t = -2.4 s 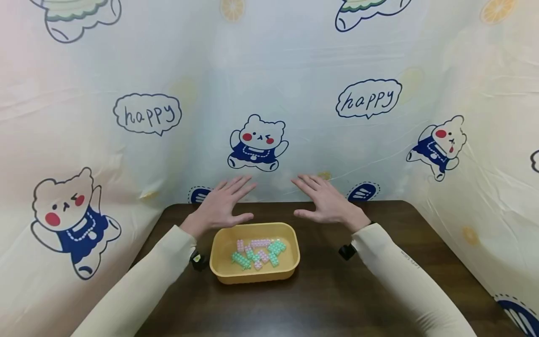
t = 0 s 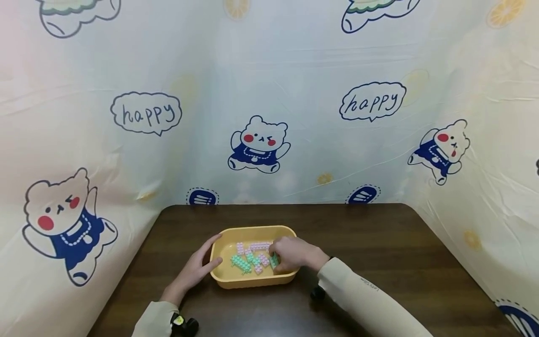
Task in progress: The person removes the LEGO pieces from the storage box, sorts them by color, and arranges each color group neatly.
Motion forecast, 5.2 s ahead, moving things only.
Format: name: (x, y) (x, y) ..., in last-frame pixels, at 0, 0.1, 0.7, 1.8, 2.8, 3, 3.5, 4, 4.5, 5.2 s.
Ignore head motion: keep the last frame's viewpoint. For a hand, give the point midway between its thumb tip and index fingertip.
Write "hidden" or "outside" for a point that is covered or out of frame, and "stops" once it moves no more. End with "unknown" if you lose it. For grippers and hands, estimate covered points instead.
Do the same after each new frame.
small mint green brick: (274, 262) (275, 259) (280, 241) (307, 236) (309, 246) (309, 247) stops
right hand: (264, 266) (265, 262) (269, 244) (298, 239) (299, 249) (299, 250) (299, 251) (299, 240) (283, 233) (263, 247)

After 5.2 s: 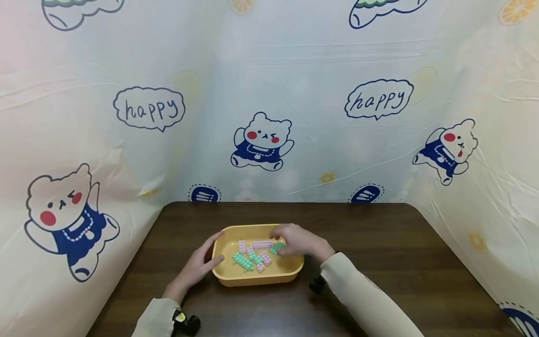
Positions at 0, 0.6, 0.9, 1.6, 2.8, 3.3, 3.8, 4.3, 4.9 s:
small mint green brick: (275, 250) (276, 250) (275, 250) (275, 251) (279, 239) (293, 230) (306, 229) (314, 231) (317, 235)
right hand: (265, 246) (266, 252) (265, 252) (265, 254) (270, 240) (284, 232) (298, 229) (306, 232) (311, 236)

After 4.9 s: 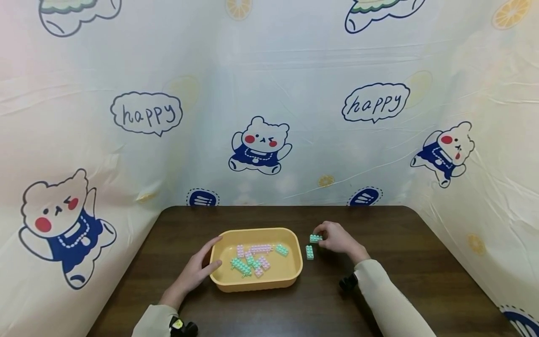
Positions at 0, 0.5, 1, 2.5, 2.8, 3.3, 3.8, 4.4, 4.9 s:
right hand: (310, 240) (309, 243) (312, 242) (313, 246) (313, 244) (302, 231) (283, 234) (274, 244) (273, 250)

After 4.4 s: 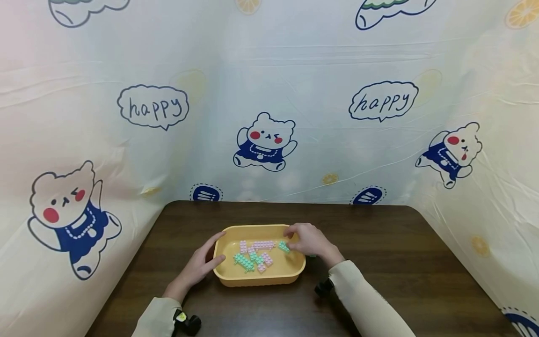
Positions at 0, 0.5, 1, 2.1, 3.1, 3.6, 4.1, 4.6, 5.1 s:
small mint green brick: (285, 247) (284, 246) (284, 247) (283, 246) (288, 238) (292, 235) (302, 234) (314, 241) (326, 251)
right hand: (277, 241) (276, 247) (278, 248) (276, 247) (281, 240) (285, 237) (294, 237) (309, 242) (321, 251)

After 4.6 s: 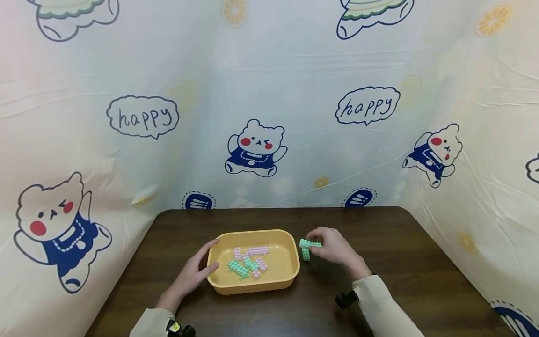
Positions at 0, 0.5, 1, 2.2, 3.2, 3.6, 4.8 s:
small mint green brick: (306, 243) (319, 253) (320, 258) stops
right hand: (301, 245) (313, 254) (315, 259) (314, 260) (273, 237) (252, 247) (226, 270)

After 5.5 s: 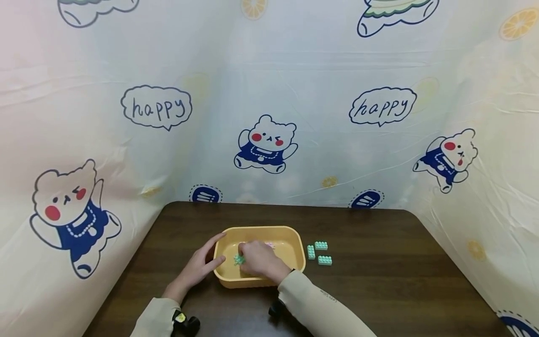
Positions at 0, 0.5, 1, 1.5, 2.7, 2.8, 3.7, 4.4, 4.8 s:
mint green brick with axle pegs: (240, 260) (240, 260) (249, 248) (277, 232) (337, 239) (338, 240) (339, 245) (341, 254) (341, 254)
right hand: (235, 263) (232, 261) (242, 250) (270, 235) (331, 241) (331, 243) (333, 249) (328, 236) (309, 227)

